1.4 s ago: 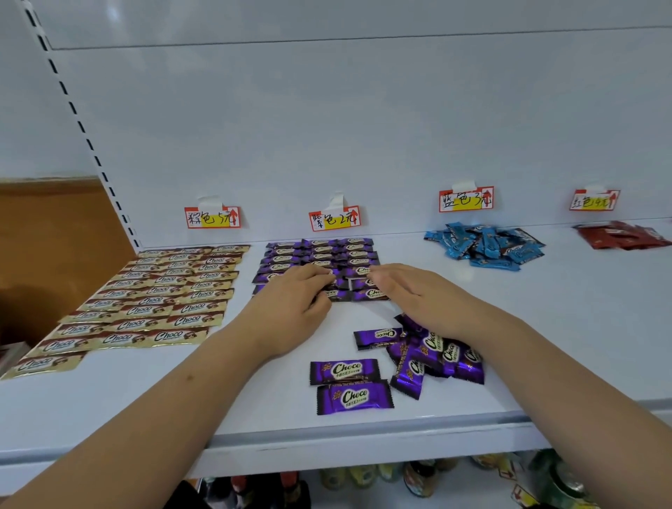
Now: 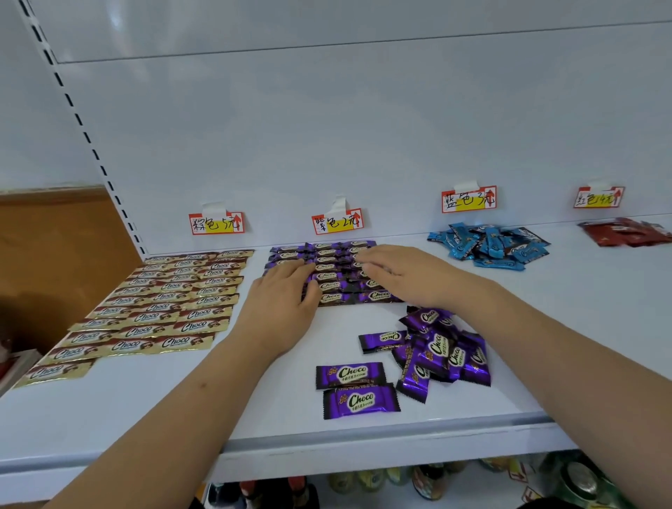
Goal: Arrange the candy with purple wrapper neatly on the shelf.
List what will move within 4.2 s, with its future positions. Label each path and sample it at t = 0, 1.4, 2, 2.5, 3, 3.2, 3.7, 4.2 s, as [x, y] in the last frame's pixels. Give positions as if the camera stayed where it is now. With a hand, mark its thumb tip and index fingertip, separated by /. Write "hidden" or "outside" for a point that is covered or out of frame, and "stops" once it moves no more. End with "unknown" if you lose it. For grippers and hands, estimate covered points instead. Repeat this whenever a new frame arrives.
purple Choco candy: [383, 339] [383, 339] [383, 339] [375, 328] [328, 329] [323, 329] [318, 329] [327, 326]
purple Choco candy: hidden hidden [439, 309] [432, 311] [375, 306] [382, 318] [378, 315] [373, 316]
left hand: [313, 277]/[314, 260] [313, 295]/[332, 284] [344, 295]/[362, 296] [377, 341]/[378, 319] [316, 335]/[322, 327] [319, 336]/[323, 324] [315, 336]/[324, 315] [319, 333]/[335, 321]
right hand: [365, 266]/[354, 258] [372, 276]/[369, 284] [391, 281]/[384, 278] [431, 315]/[434, 304] [392, 290]/[380, 292] [396, 300]/[388, 295] [395, 311]/[381, 300] [392, 310]/[380, 316]

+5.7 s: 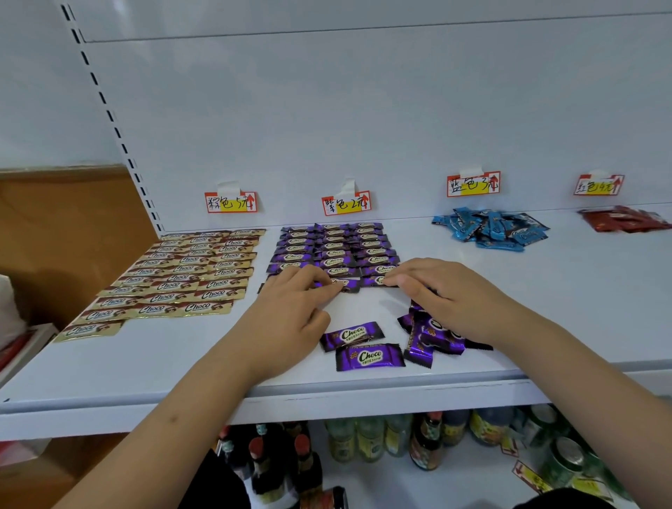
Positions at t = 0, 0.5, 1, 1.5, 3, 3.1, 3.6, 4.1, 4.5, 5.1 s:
purple Choco candy: [352, 335] [352, 335] [352, 335] [352, 335] [283, 318] [280, 319] [282, 319] [280, 322] [284, 309] [287, 300]
purple Choco candy: [370, 357] [370, 357] [370, 357] [370, 357] [346, 330] [344, 319] [336, 307] [335, 312] [318, 305] [320, 300]
left hand: [324, 303]/[345, 279] [325, 304]/[345, 277] [328, 301]/[345, 275] [328, 301]/[344, 272] [280, 322]/[293, 307] [278, 324]/[290, 305] [276, 325]/[292, 306] [275, 326]/[292, 318] [267, 331]/[291, 306] [259, 326]/[288, 298]
right hand: [400, 273]/[381, 277] [403, 269]/[389, 286] [400, 270]/[382, 272] [395, 277]/[375, 268] [337, 337]/[337, 322] [339, 324]/[333, 313] [347, 308]/[339, 306] [347, 313]/[339, 307] [326, 319]/[322, 302] [326, 312]/[326, 291]

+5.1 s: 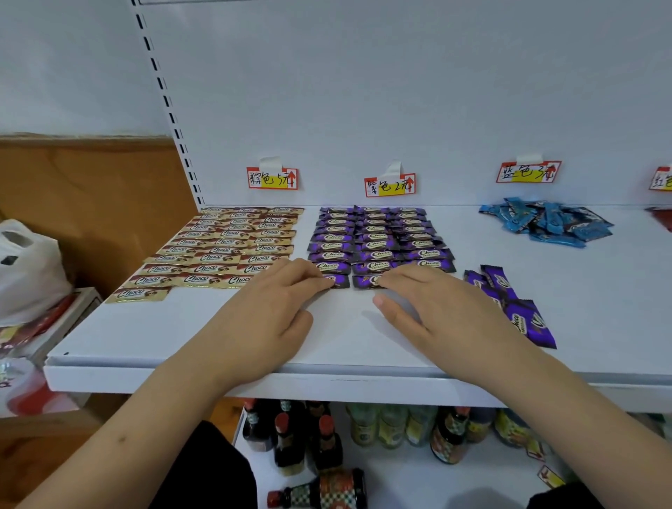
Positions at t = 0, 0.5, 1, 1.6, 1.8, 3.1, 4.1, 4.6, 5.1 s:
purple Choco candy: [371, 281] [374, 279] [374, 279] [385, 278] stops
purple Choco candy: hidden hidden hidden [467, 329] [478, 307] [374, 309] [372, 304] [368, 306] [344, 306]
purple Choco candy: hidden hidden hidden [509, 313] [542, 297] [474, 299] [473, 293] [460, 297] [444, 281]
left hand: [306, 303]/[333, 277] [309, 292]/[331, 261] [326, 291]/[343, 266] [497, 344]/[491, 305] [503, 313]/[511, 289] [385, 313]/[400, 291] [379, 310]/[397, 286] [377, 309]/[396, 289] [343, 319]/[359, 298]
right hand: [378, 294]/[373, 274] [376, 295]/[372, 253] [372, 305]/[370, 262] [500, 318]/[479, 295] [527, 301]/[521, 286] [488, 300]/[453, 268] [460, 288]/[442, 277] [453, 299]/[445, 279] [448, 292]/[430, 281]

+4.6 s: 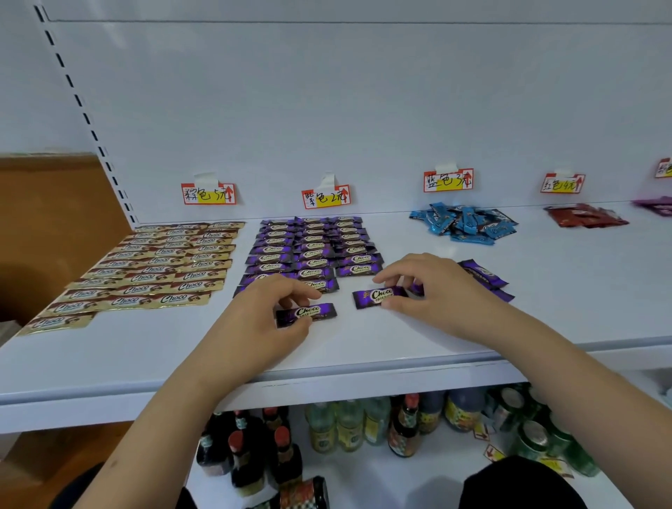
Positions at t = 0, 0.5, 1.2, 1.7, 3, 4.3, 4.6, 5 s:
purple Choco candy: [307, 313] [280, 314] [264, 304] [275, 300] [261, 302] stops
purple Choco candy: [379, 297] [367, 284] [356, 281] stops
purple Choco candy: hidden hidden hidden hidden [449, 270] [354, 317] [342, 319] [339, 320]
purple Choco candy: hidden hidden hidden hidden [479, 281] [399, 305] [397, 303] [412, 312]
left hand: [308, 315]/[324, 294] [275, 327]/[291, 306] [264, 314]/[276, 297] [288, 299]/[299, 282] [457, 275]/[445, 262] [350, 324]/[364, 313] [346, 327]/[352, 318] [347, 328]/[349, 312]
right hand: [379, 299]/[372, 281] [376, 293]/[360, 285] [380, 293]/[357, 282] [381, 291]/[359, 279] [464, 285]/[463, 262] [416, 298]/[403, 294] [409, 303]/[399, 296] [399, 300]/[406, 289]

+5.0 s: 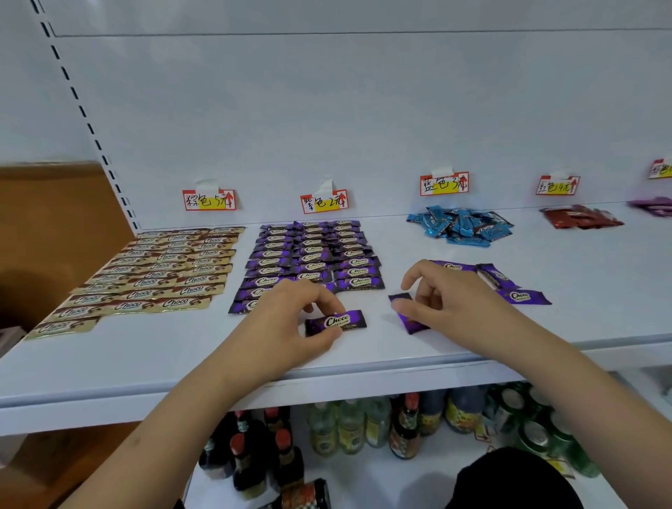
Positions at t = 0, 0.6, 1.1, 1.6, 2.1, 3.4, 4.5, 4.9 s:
purple Choco candy: [336, 321] [318, 304] [302, 306] [311, 300] stops
purple Choco candy: [407, 313] [362, 301] [365, 299] [368, 296] [357, 295] hidden hidden hidden
purple Choco candy: [454, 268] [454, 268] [454, 268] [454, 268] [454, 268] [454, 268] [441, 252] [317, 285]
purple Choco candy: [498, 277] [498, 277] [498, 277] [498, 277] [498, 277] [509, 274] [501, 241] [377, 285]
left hand: [344, 329]/[345, 313] [304, 316]/[326, 300] [246, 318]/[270, 303] [244, 321]/[270, 300] [245, 322]/[271, 302] [393, 279]/[399, 259] [442, 251]/[452, 242] [325, 296]/[332, 267]
right hand: [394, 301]/[401, 291] [385, 318]/[356, 296] [320, 330]/[307, 304] [360, 304]/[346, 283] [370, 319]/[353, 296] [479, 269]/[484, 245] [517, 242]/[503, 232] [393, 293]/[383, 273]

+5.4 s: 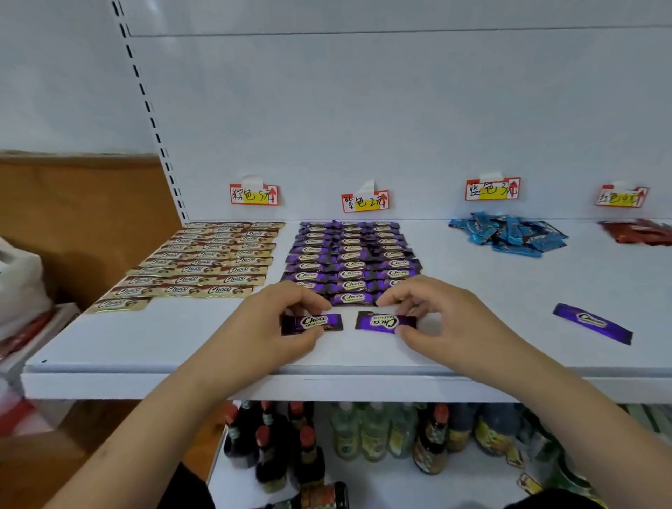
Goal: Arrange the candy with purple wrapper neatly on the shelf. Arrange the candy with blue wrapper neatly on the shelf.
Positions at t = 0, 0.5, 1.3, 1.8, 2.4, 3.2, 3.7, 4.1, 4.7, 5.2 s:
purple Choco candy: [385, 322] [373, 331] [343, 312] [344, 311] [352, 311] stops
purple Choco candy: [593, 322] [593, 322] [593, 322] [593, 322] [593, 322] [472, 326] [402, 313] stops
left hand: [321, 327]/[331, 308] [313, 331]/[332, 322] [286, 332]/[306, 316] [289, 333]/[309, 312] [364, 312]/[372, 296] [357, 317]/[370, 294] [354, 317]/[368, 294] [355, 316]/[369, 294] [358, 313]/[365, 288] [334, 286]/[324, 264]
right hand: [395, 325]/[378, 306] [398, 337]/[362, 337] [372, 331]/[345, 316] [370, 332]/[345, 312] [563, 324]/[568, 319] [489, 333]/[469, 322] [425, 322]/[401, 307] [424, 317]/[402, 291] [402, 275]/[401, 259] [391, 268]/[390, 252]

